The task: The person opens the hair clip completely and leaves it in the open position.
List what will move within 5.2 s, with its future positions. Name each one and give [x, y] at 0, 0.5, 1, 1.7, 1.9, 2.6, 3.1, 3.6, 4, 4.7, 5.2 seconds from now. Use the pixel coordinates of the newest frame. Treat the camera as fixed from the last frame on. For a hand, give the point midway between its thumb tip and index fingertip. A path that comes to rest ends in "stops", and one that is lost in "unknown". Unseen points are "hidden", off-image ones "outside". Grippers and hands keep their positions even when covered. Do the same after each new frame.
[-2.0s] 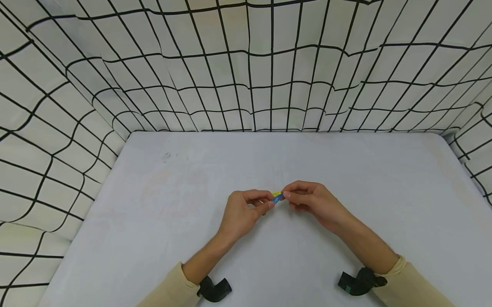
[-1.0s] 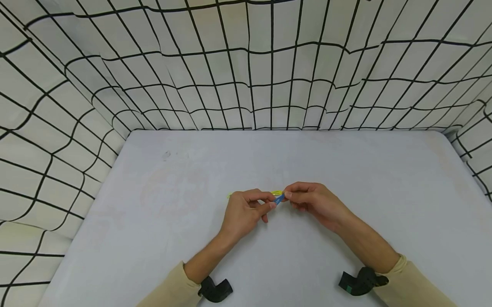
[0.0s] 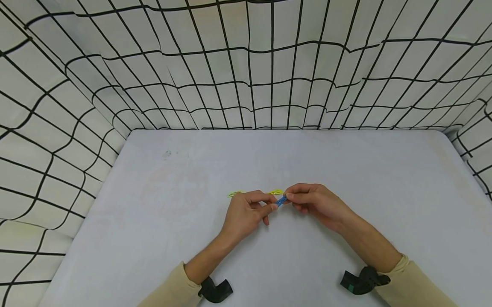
blue hair clip: [282, 200] [283, 200] [284, 198] [280, 200] [279, 202] [276, 206] [280, 210] [277, 214] [275, 220] [275, 226] [275, 226]
left hand: [268, 206] [271, 205] [271, 203] [266, 203] [265, 203] [264, 209] [265, 213] [264, 215] [263, 221] [263, 227] [262, 227]
right hand: [276, 198] [277, 196] [279, 193] [274, 200] [275, 202] [274, 206] [275, 211] [274, 216] [272, 222] stops

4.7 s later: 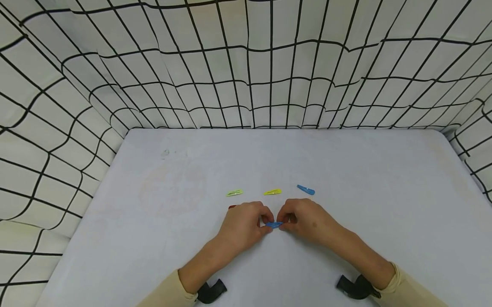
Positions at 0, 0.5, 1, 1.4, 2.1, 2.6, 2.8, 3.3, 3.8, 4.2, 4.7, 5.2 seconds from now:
left hand: [261, 227] [261, 227] [260, 212] [256, 200] [257, 195] [258, 196] [258, 196] [258, 196] [258, 198] [259, 193] [262, 187] [264, 186]
right hand: [271, 225] [271, 225] [274, 208] [274, 196] [271, 193] [268, 194] [269, 195] [268, 195] [270, 197] [271, 193] [271, 189] [273, 186]

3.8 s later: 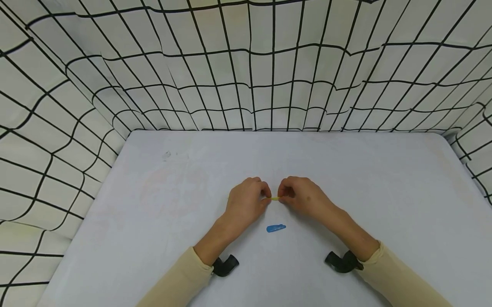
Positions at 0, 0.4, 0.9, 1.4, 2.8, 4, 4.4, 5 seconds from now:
yellow hair clip: [274, 199] [276, 194] [278, 189] [280, 187] [280, 185] [277, 183] stops
left hand: [259, 200] [261, 195] [264, 190] [266, 188] [266, 186] [263, 185] [263, 185] [262, 181]
right hand: [271, 199] [272, 195] [273, 191] [274, 189] [274, 187] [272, 186] stops

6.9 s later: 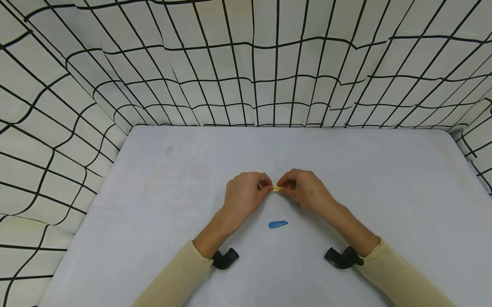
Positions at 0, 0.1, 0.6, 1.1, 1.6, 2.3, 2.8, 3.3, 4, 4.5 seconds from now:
left hand: [261, 189] [261, 188] [262, 190] [262, 191] [262, 191] [272, 188] [278, 190] [283, 195] [288, 200] [288, 202]
right hand: [270, 190] [270, 190] [270, 191] [269, 192] [271, 191] [284, 187] [292, 188] [300, 194] [303, 201] [303, 204]

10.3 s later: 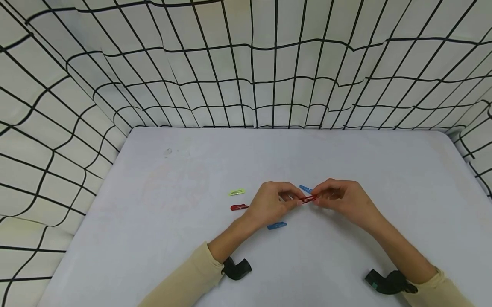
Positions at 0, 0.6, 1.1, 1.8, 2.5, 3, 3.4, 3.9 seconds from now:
dark red hair clip: [308, 199] [309, 201] [305, 201] [303, 208] [301, 210] stops
left hand: [292, 201] [293, 202] [292, 201] [289, 208] [287, 210] [287, 212] [287, 212] [288, 203]
right hand: [303, 198] [304, 199] [303, 202] [300, 211] [298, 213] [297, 214] [297, 215] [304, 207]

